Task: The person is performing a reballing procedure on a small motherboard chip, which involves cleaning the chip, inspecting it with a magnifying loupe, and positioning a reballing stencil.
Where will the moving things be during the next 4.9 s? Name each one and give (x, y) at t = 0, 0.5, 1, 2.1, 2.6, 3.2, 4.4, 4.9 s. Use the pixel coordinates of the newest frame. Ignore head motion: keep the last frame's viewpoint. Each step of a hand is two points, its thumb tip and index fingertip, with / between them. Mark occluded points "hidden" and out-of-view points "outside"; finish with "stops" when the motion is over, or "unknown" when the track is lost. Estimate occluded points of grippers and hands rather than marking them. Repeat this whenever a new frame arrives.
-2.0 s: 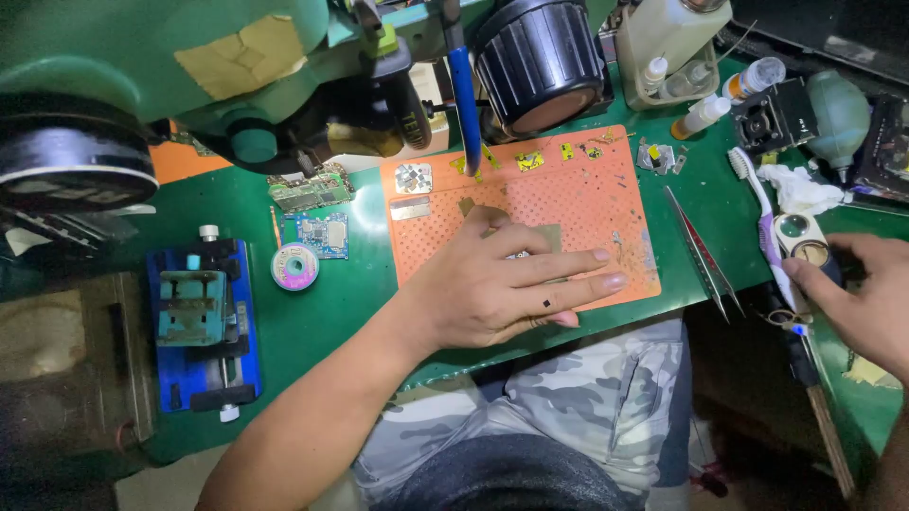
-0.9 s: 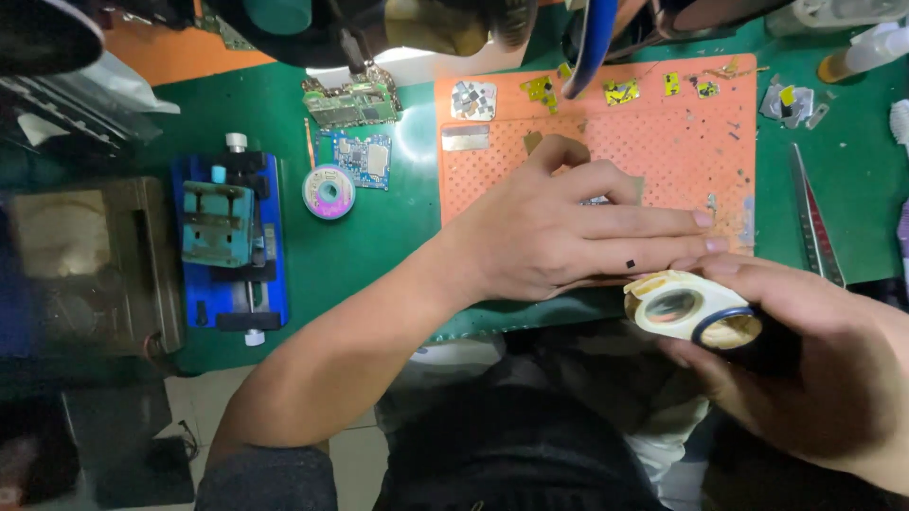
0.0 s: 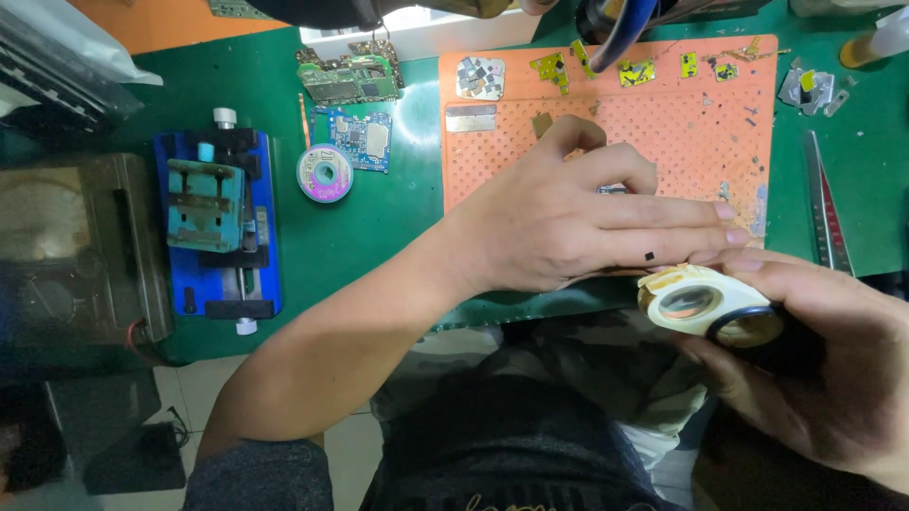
white and dark magnifying loupe: (727, 318) (729, 316) (729, 316) (732, 320) (734, 316) (623, 334) (725, 319) (727, 318)
right hand: (684, 346)/(726, 275) (684, 338)/(714, 285) (686, 342)/(713, 286) (694, 345)/(741, 277) (695, 346)/(724, 285) (632, 362)/(666, 302) (691, 354)/(730, 255) (692, 352)/(752, 256)

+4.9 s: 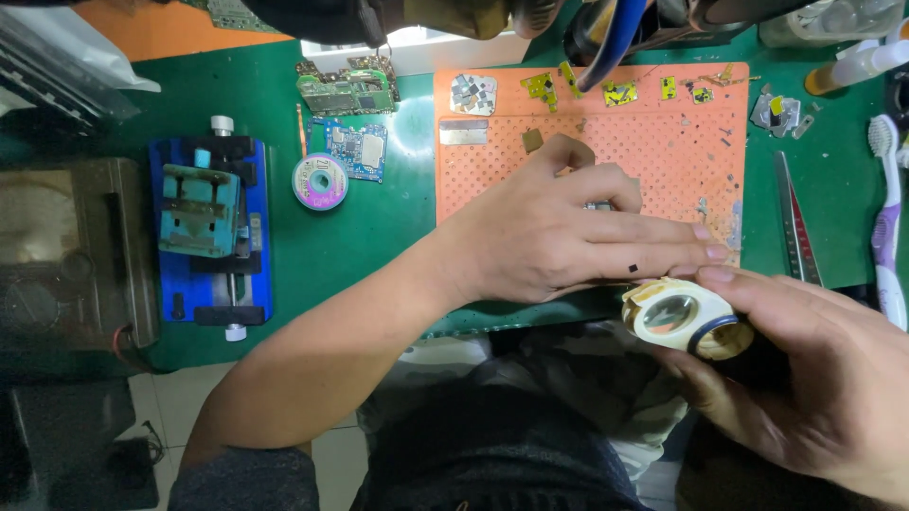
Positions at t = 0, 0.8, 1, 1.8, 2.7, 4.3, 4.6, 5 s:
white and dark magnifying loupe: (702, 329) (715, 330) (842, 297) (744, 304) (608, 223) hidden outside outside
small shielded phone motherboard: (599, 206) (600, 206) (599, 209) hidden (405, 215) (385, 210) stops
tiny black chip: (633, 267) (635, 265) (634, 262) hidden hidden (581, 234) stops
left hand: (641, 243)/(714, 235) (650, 250)/(713, 240) (654, 279)/(708, 252) (654, 276)/(651, 248) (409, 253)/(359, 173) (424, 298)/(432, 292) stops
right hand: (670, 362)/(723, 271) (707, 371)/(723, 289) (746, 349)/(801, 271) (677, 298)/(737, 275) (606, 235)/(628, 201) (858, 229)/(889, 215) (752, 325)/(769, 291) (691, 338)/(696, 305)

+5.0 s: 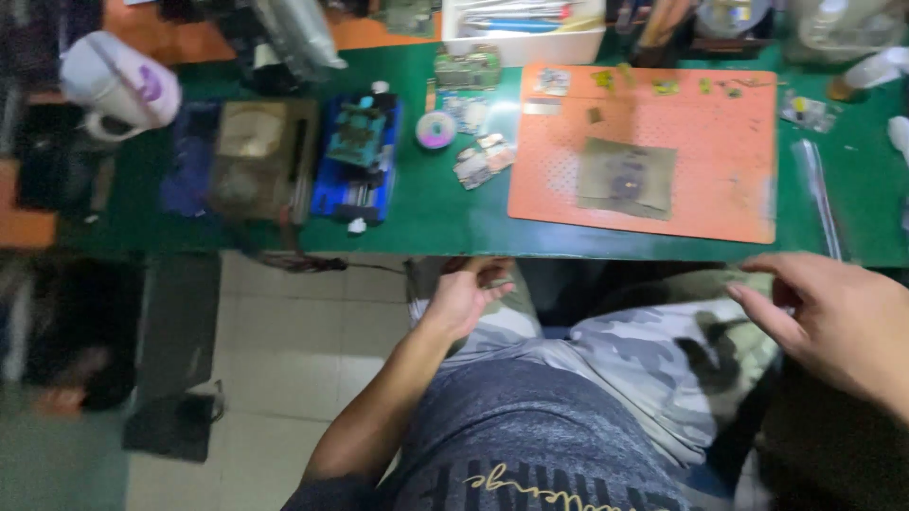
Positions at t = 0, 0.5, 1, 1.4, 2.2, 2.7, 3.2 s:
metal reballing stencil: hidden hidden hidden (634, 293) (599, 265) (685, 181) (660, 156)
drawer with red fragile tape: hidden (521, 285) (531, 284) (543, 275) (552, 271) hidden hidden
left hand: (492, 258)/(501, 259) (554, 348)/(563, 314) (596, 307)/(588, 281) (617, 308)/(623, 305) (567, 278)/(572, 266) (686, 145)/(705, 142) (656, 125)/(671, 126)
right hand: (735, 295)/(742, 270) (677, 345)/(710, 343) (655, 381)/(660, 367) (642, 363)/(656, 357) (620, 338)/(636, 346) (606, 268)/(616, 278) (592, 303)/(584, 298)

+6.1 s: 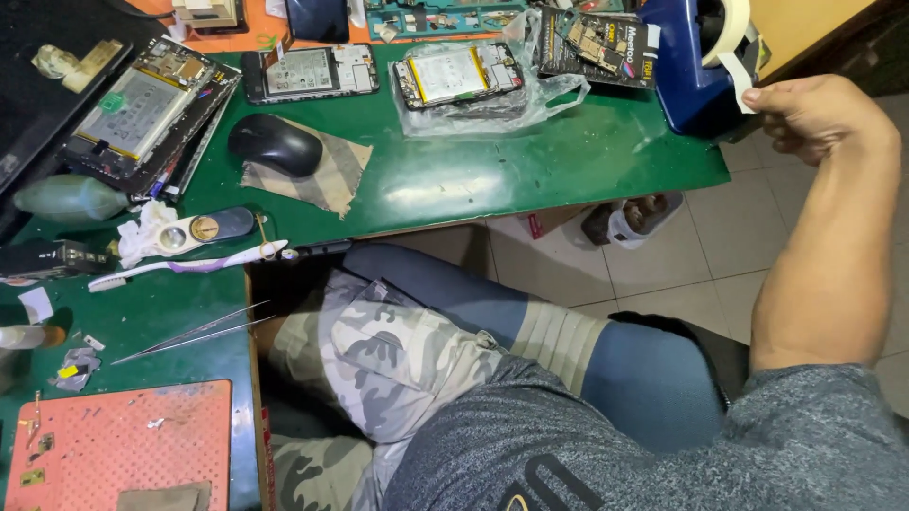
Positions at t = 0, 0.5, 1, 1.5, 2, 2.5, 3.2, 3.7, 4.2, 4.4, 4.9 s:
piece of white masking tape: (741, 85) (729, 106) (398, 229) outside outside (165, 480) outside outside outside (116, 505) (146, 450)
metal tweezers: (196, 332) (196, 332) (196, 332) (196, 332) (196, 332) (184, 332) (168, 333) (157, 289) (118, 289) (127, 280) (127, 280)
right hand: (744, 96)/(755, 103) (733, 102)/(756, 111) (378, 252)/(372, 246) outside outside (144, 462)/(25, 498) (198, 336)/(202, 301) (147, 281)/(139, 296) (166, 283)/(141, 280) (124, 487)/(52, 490) (153, 430)/(120, 410)

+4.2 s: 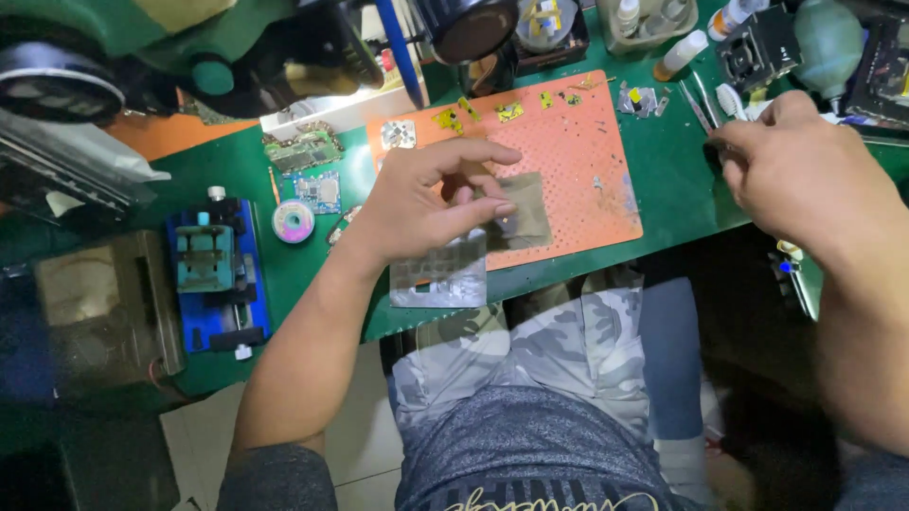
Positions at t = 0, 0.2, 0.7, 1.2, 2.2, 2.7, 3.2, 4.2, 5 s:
metal reballing stencil: (439, 273) (439, 273) (439, 273) (439, 273) (439, 273) (439, 273) (439, 273) (442, 280) (503, 200)
piece of white masking tape: (538, 202) (550, 201) (577, 199) (598, 199) (555, 218) (503, 212) (506, 207) (571, 192) (584, 192)
left hand: (505, 205)/(513, 163) (509, 209)/(516, 167) (507, 222)/(506, 205) (512, 216)/(498, 213) (501, 230)/(489, 232) (493, 229)/(485, 225) (493, 230)/(486, 225) (455, 293)/(456, 242) (527, 193)/(530, 148)
right hand: (729, 165)/(719, 137) (594, 219)/(592, 163) (601, 204)/(623, 174) (617, 199)/(643, 174) (568, 218)/(577, 186) (525, 222)/(506, 197) (532, 217)/(509, 193) (596, 195)/(592, 148) (601, 198)/(587, 167)

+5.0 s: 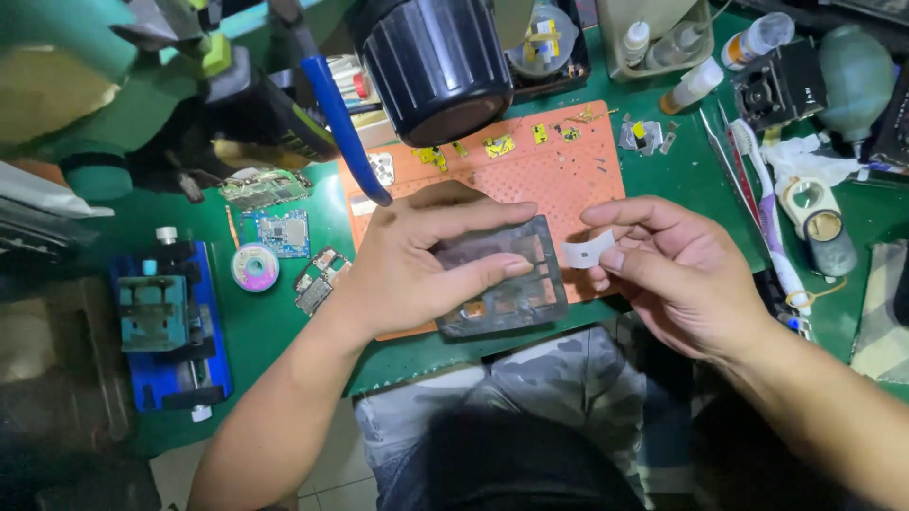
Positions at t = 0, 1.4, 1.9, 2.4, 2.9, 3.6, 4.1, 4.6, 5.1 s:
metal reballing stencil: (497, 278) (523, 289) (523, 285) (547, 276) (551, 297) (592, 291) (597, 299) (592, 310) (586, 321)
piece of white masking tape: (587, 251) (582, 264) (581, 259) (600, 276) (570, 342) (661, 324) (655, 339) (650, 351) (645, 364)
left hand: (524, 265)/(529, 213) (535, 274)/(540, 227) (532, 266)/(534, 220) (542, 281)/(549, 244) (529, 331)/(562, 316) (362, 313)/(338, 269) (256, 285)/(240, 270) (112, 327)/(110, 306) (275, 270)/(262, 237)
right hand: (606, 261)/(590, 223) (585, 287)/(567, 239) (585, 283)/(570, 237) (580, 291)/(603, 224) (604, 389)/(580, 369) (646, 318)/(662, 296) (649, 326)/(671, 314) unknown

